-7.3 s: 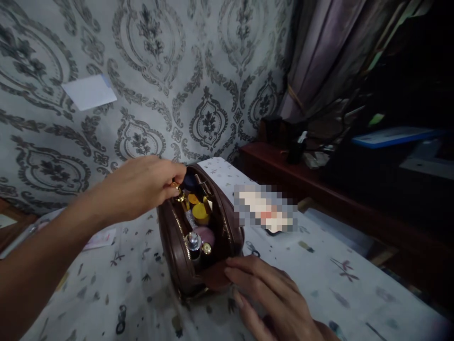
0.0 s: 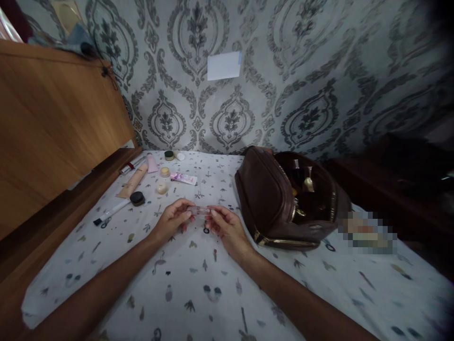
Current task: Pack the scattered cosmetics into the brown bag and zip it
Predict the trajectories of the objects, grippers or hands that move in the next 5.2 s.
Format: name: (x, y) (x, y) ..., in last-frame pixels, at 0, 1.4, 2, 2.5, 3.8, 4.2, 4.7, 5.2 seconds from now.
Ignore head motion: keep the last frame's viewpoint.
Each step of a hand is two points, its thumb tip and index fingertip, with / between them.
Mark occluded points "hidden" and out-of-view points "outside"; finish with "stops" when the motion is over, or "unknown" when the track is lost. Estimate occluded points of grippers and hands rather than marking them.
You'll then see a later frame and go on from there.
slim pink lip gloss tube: (199, 210) (200, 215) (202, 215) (199, 211) (293, 159) hidden hidden hidden
left hand: (193, 211)/(194, 207) (199, 217)/(197, 212) (194, 209)/(193, 205) (193, 209)/(189, 203) (290, 155)/(291, 155) (276, 165)/(281, 163) stops
right hand: (211, 210)/(208, 209) (202, 222)/(203, 207) (205, 221)/(205, 215) (206, 221)/(206, 212) (205, 222)/(204, 216) (206, 221)/(205, 219) (208, 223)/(208, 222) (209, 223)/(210, 223)

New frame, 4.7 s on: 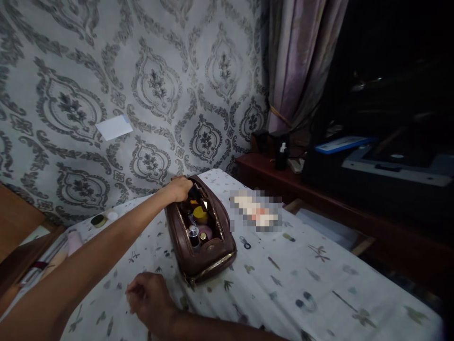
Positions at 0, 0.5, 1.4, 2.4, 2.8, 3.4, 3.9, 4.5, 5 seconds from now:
white and pink floral cream tube: (120, 241) (120, 241) (120, 241) (120, 241) (120, 241) (120, 241) (120, 241) (120, 250) (113, 254)
left hand: (183, 196)/(188, 195) (183, 193)/(188, 193) (181, 185)/(182, 182) unknown

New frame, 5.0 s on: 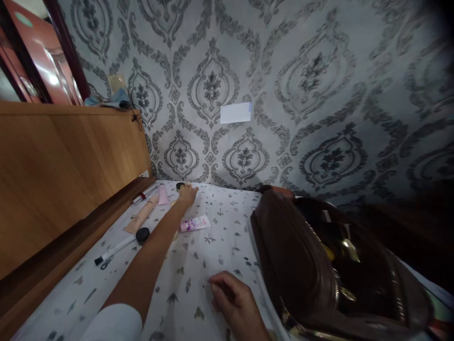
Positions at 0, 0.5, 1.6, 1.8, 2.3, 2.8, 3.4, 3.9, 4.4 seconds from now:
pale green jar with dark green lid: (180, 187) (180, 187) (194, 182) (208, 219) (222, 280) (221, 284) (223, 284) (224, 280) (244, 244)
left hand: (197, 196)/(196, 189) (194, 194)/(193, 187) (194, 187)/(195, 178) (209, 225)/(213, 208) (222, 294)/(225, 260) (219, 298)/(221, 266) (219, 298)/(219, 266) (223, 290)/(220, 263) (247, 253)/(239, 228)
right hand: (208, 282)/(208, 287) (208, 281)/(207, 289) (211, 276)/(208, 282) (223, 265)/(216, 260) (231, 282)/(225, 272) (223, 301)/(229, 273) (228, 299)/(228, 273) (229, 310)/(232, 273) (254, 304)/(237, 272)

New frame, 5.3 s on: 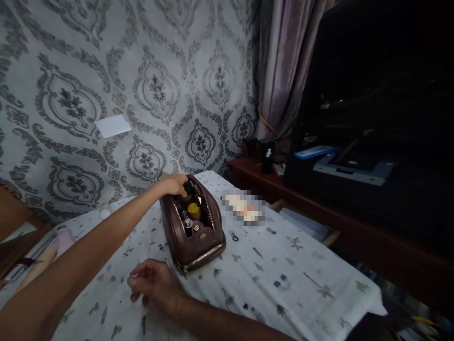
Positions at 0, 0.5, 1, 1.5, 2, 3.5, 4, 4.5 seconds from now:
left hand: (184, 196)/(185, 189) (186, 197)/(190, 189) (185, 199)/(187, 186) (188, 200)/(185, 194) (183, 200)/(184, 193) (186, 198)/(187, 190) (150, 204)/(156, 207) (108, 278)/(116, 281)
right hand: (126, 281)/(131, 277) (123, 283)/(130, 279) (121, 287)/(129, 281) (122, 289)/(128, 283) (122, 290)/(129, 284) (120, 292)/(128, 285) (118, 296)/(127, 290) (125, 304)/(122, 312)

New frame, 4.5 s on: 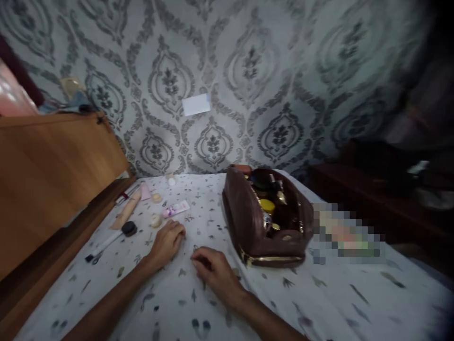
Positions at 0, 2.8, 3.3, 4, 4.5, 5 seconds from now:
small brown jar with black lid: (129, 228) (129, 228) (129, 228) (130, 227) (127, 227) (149, 232)
left hand: (177, 234)/(183, 239) (170, 238)/(176, 242) (154, 224)/(158, 223) (128, 233)/(133, 225) (130, 233)/(129, 221) (150, 242)/(152, 225)

